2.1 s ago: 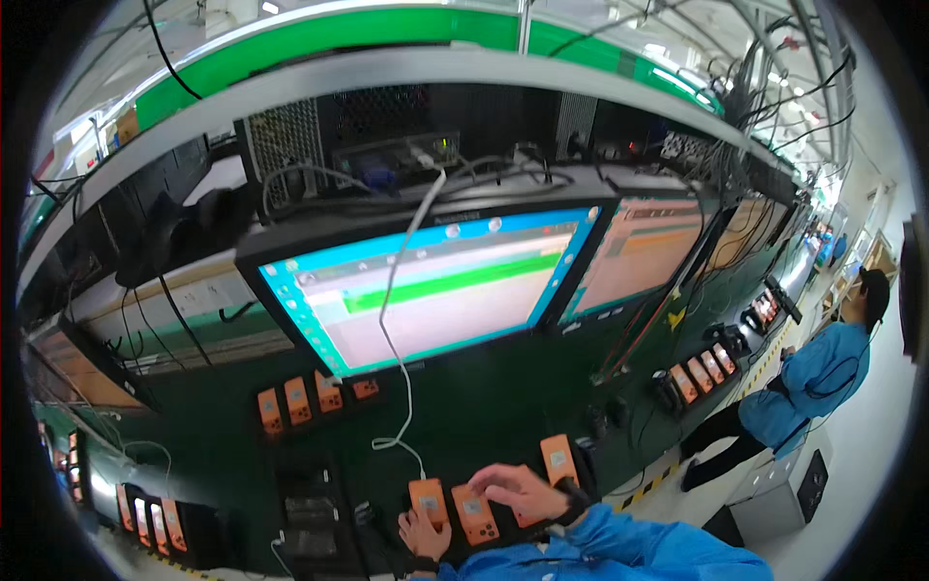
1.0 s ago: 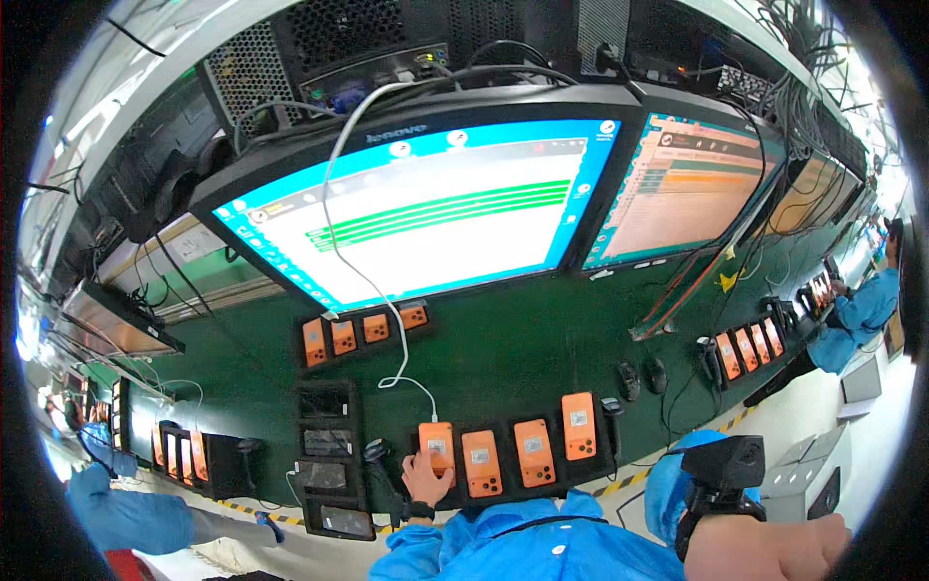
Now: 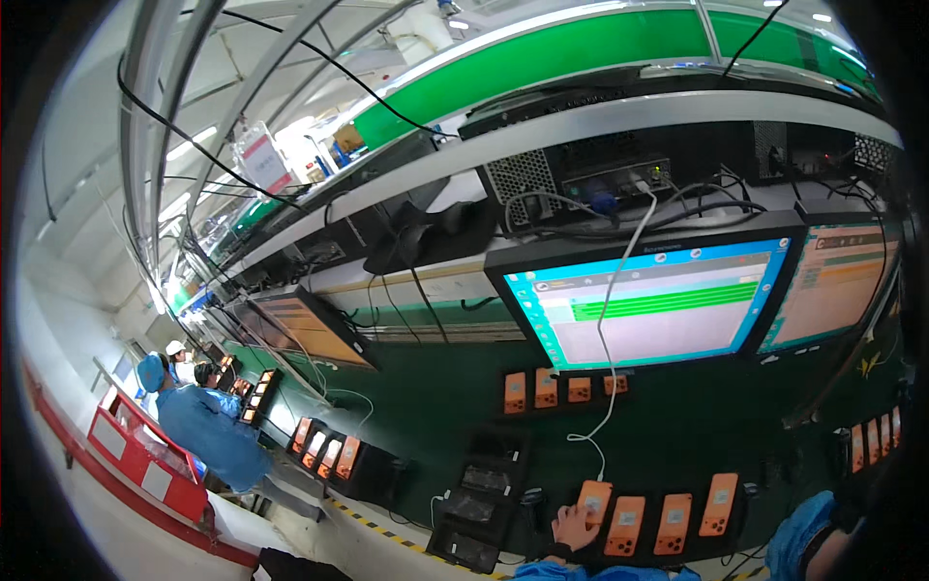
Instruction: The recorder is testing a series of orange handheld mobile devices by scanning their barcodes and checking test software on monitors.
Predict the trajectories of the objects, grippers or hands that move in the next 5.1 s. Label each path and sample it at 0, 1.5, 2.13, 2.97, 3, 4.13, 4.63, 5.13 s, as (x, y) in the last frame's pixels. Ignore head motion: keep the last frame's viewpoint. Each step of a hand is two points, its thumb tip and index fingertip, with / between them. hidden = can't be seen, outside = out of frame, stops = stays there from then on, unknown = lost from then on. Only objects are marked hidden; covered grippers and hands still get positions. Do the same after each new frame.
left hand: (596, 528)/(588, 513) (589, 529)/(584, 518) (587, 531)/(582, 520) (589, 529)/(582, 521) (589, 528)/(583, 520) (589, 530)/(584, 520) (586, 530)/(581, 519) (581, 515)/(576, 507)

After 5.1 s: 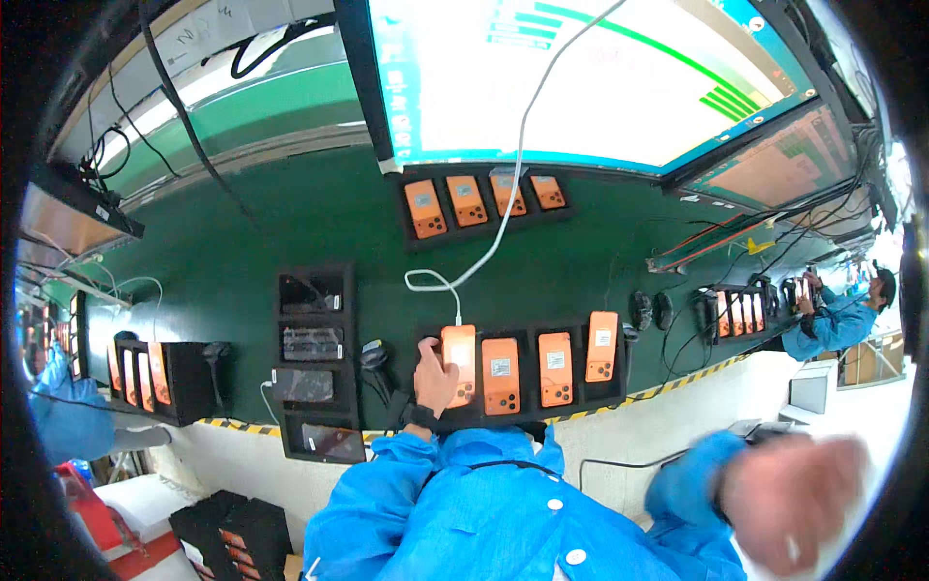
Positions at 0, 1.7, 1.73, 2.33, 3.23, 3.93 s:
orange phone: (459, 363) (450, 381) stops
white USB cable: (514, 189) (549, 229) (546, 231) (460, 174) (489, 164) (536, 175)
black barcode scanner: (374, 360) (407, 380) (422, 384) (478, 392) (381, 358) (388, 349)
left hand: (447, 367)/(437, 357) (416, 393)/(411, 401) (431, 401)/(426, 407) (484, 411)/(479, 411) (398, 379)/(382, 373) (495, 385)/(493, 373)

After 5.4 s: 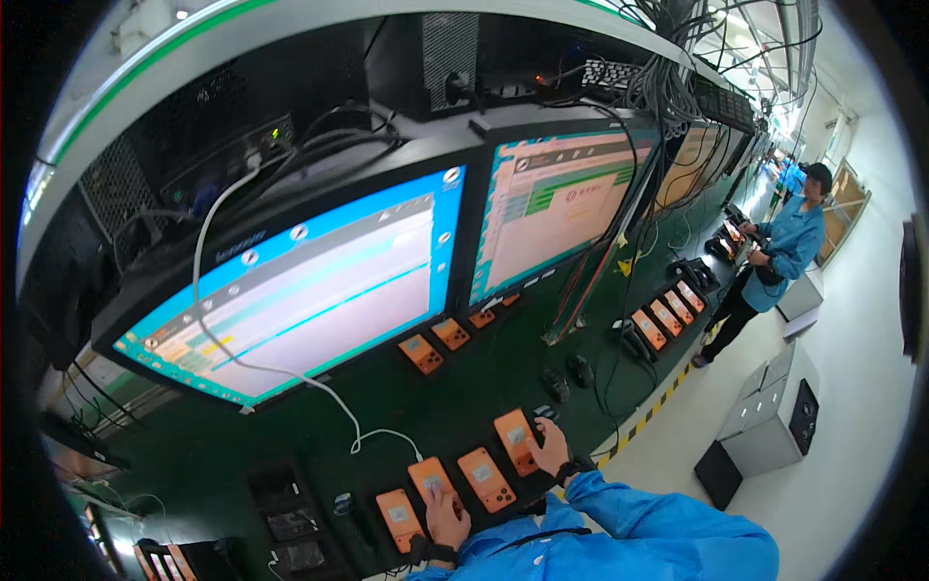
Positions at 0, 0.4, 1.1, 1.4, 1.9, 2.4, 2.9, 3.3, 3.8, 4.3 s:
black barcode scanner: (546, 415) (546, 415) (546, 415) (546, 415) (546, 415) (551, 417) (509, 475) (510, 471) (553, 417) (545, 421)
black USB cable: hidden (482, 372) hidden hidden hidden (485, 404) (492, 402) (518, 410) hidden hidden
left hand: (459, 509)/(453, 498) (459, 510)/(451, 503) (460, 509)/(457, 503) (461, 510)/(458, 504) (461, 511)/(457, 505) (462, 512)/(459, 506) (466, 512)/(464, 507) (465, 509)/(462, 503) (479, 489)/(468, 480) (481, 474)/(466, 470)
right hand: (527, 441)/(536, 421) (491, 425)/(496, 422) (490, 452)/(494, 447) (497, 456)/(499, 437) (515, 461)/(515, 440) (551, 430)/(568, 421) (517, 489)/(527, 478) (518, 483)/(526, 468) (548, 434)/(565, 425) (531, 431)/(523, 440)

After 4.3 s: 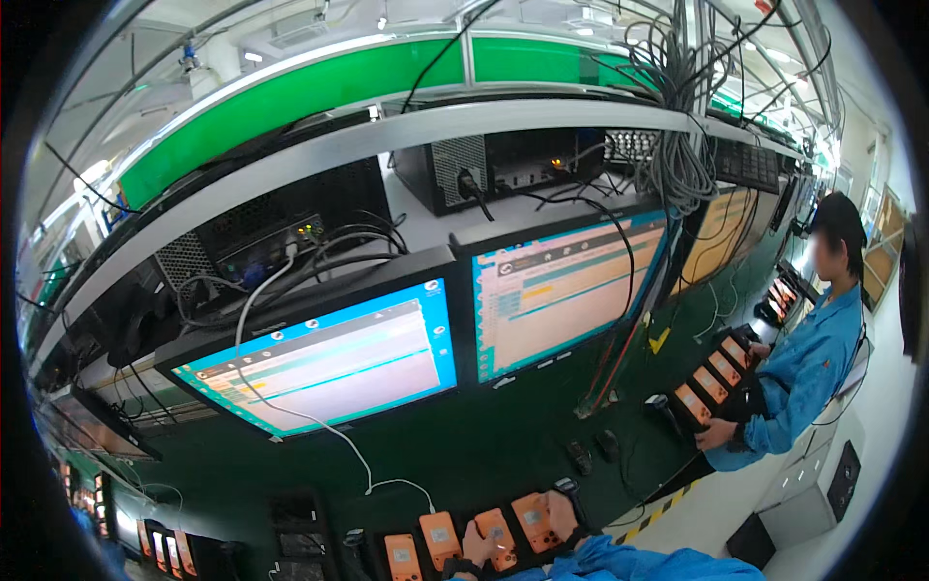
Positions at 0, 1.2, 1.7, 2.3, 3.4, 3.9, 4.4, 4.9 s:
orange phone: (496, 537) (497, 545) (497, 547) (483, 524) stops
left hand: (493, 530)/(480, 524) (500, 547)/(498, 538) (498, 547)/(494, 539) outside outside outside outside outside
right hand: (545, 496)/(538, 504) (504, 532)/(502, 529) (504, 534)/(503, 530) (486, 479)/(490, 469) outside outside outside (201, 541)/(203, 531)

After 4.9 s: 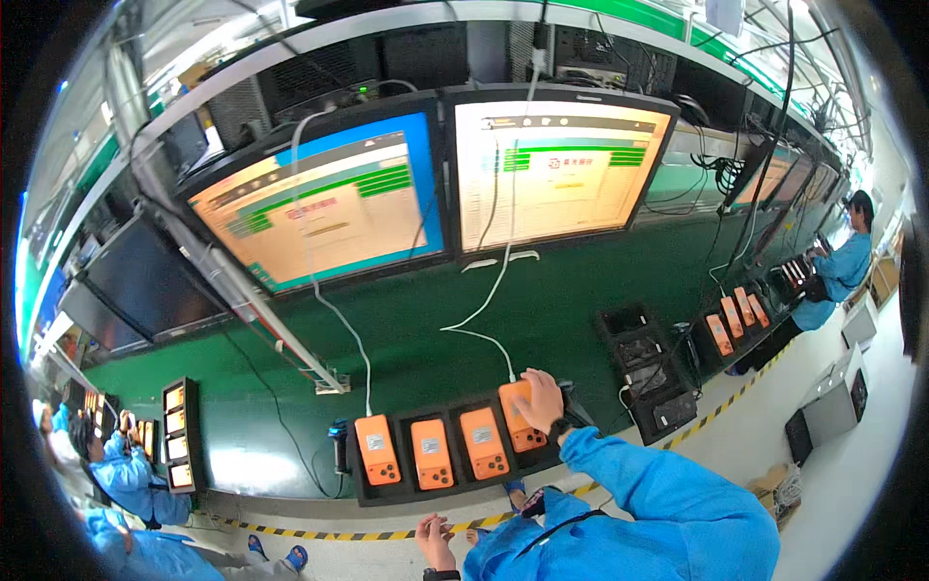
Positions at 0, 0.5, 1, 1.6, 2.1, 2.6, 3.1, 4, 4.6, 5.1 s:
white USB cable: (493, 290) (485, 279) (563, 297) (548, 307) (493, 326) (493, 298) (584, 289) (483, 312) (469, 315) (467, 283)
black barcode scanner: (566, 392) (566, 392) (566, 392) (579, 389) (512, 446) (522, 435) (579, 397) stops
left hand: (435, 521)/(434, 519) (436, 491)/(435, 489) (468, 475)/(465, 471) (515, 460)/(509, 439) (479, 448)/(479, 429) (477, 445)/(479, 431) (475, 445)/(471, 428) (482, 447)/(476, 433) (484, 455)/(481, 442) (391, 452)/(367, 439)
right hand: (515, 396)/(524, 377) (496, 391)/(494, 391) (572, 393)/(578, 393) (575, 401)/(584, 398) (516, 461)/(518, 453) (525, 450)/(525, 446) (573, 406)/(582, 402) (494, 427)/(491, 425) (496, 443)/(494, 436) (481, 393)/(492, 388)

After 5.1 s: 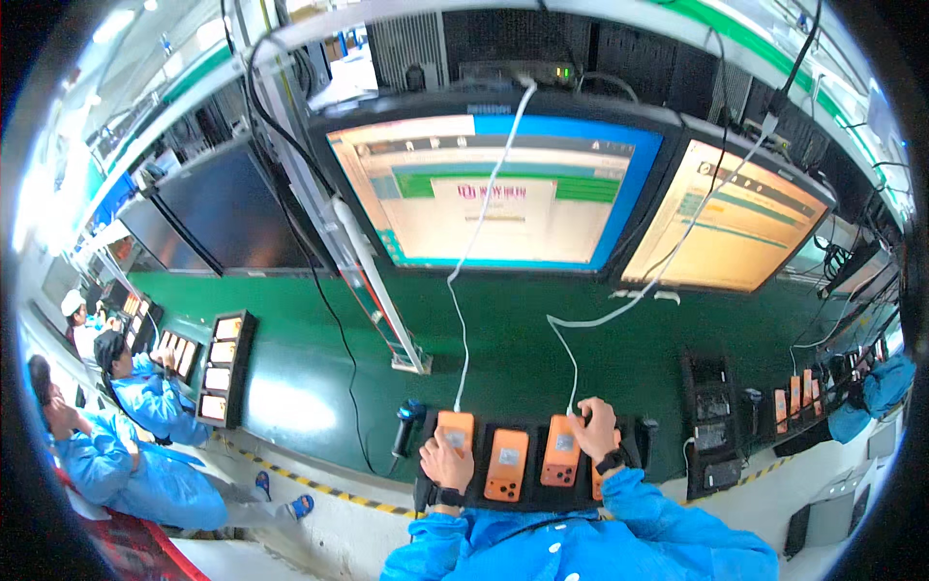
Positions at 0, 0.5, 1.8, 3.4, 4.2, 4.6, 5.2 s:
orange phone: (454, 437) (474, 461) (458, 459) stops
white USB cable: (462, 261) (456, 263) (490, 277) (447, 281) (473, 267) (474, 273) (458, 288)
black and blue barcode scanner: (411, 415) (411, 415) (423, 422) (493, 473) (405, 418) (419, 419) (417, 418)
left hand: (460, 449)/(439, 431) (475, 467)/(474, 453) (429, 431)/(423, 422) (494, 498)/(487, 502) (410, 438)/(400, 432) (419, 428)/(408, 411) (509, 477)/(507, 467)
right hand: (572, 415)/(585, 412) (480, 432)/(474, 432) (516, 438)/(520, 442) (507, 437)/(518, 437) (514, 436)/(524, 436) (509, 446)/(517, 443) (519, 457)/(515, 452)

